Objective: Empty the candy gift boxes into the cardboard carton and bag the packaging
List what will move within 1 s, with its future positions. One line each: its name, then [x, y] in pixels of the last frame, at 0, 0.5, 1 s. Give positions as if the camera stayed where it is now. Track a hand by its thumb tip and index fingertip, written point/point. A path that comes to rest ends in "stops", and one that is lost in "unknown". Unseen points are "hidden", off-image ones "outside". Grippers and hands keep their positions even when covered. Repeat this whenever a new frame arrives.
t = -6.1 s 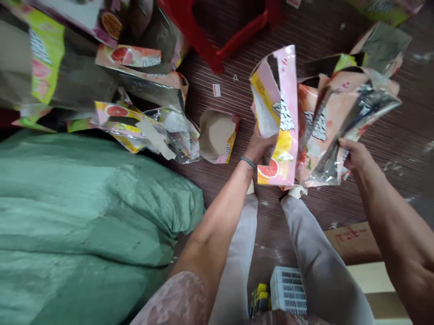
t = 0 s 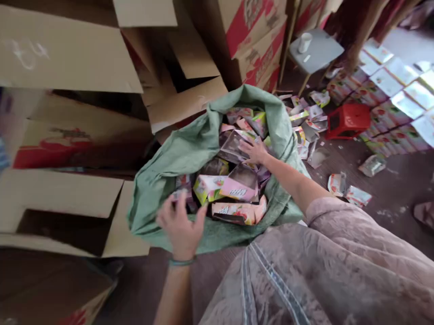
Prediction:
left hand: [201, 204]/[178, 193] [226, 215]/[213, 192] [340, 197]/[326, 183]
right hand: [242, 162]/[237, 148] [288, 188]/[284, 176] [374, 222]/[369, 213]

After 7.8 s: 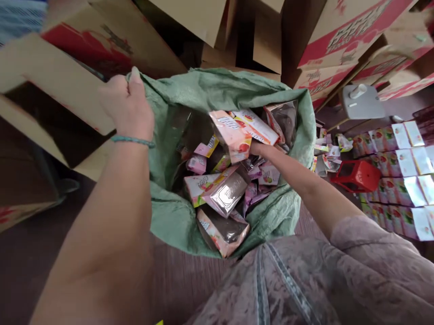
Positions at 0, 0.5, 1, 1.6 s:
green woven sack: [224, 162] [217, 160] [207, 160] [207, 160]
left hand: [131, 68]/[138, 97] [148, 122]/[136, 116] [273, 182]/[251, 162] [321, 192]/[314, 189]

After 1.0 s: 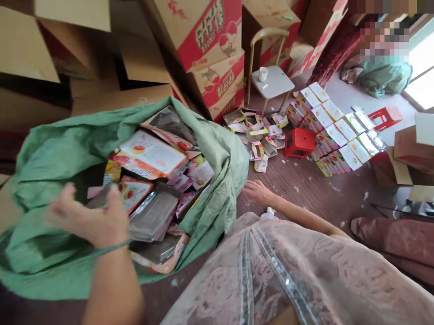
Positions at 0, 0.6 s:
left hand: [142, 189]/[104, 181] [249, 171]/[245, 171]
right hand: [248, 204]/[241, 190] [286, 169]/[288, 160]

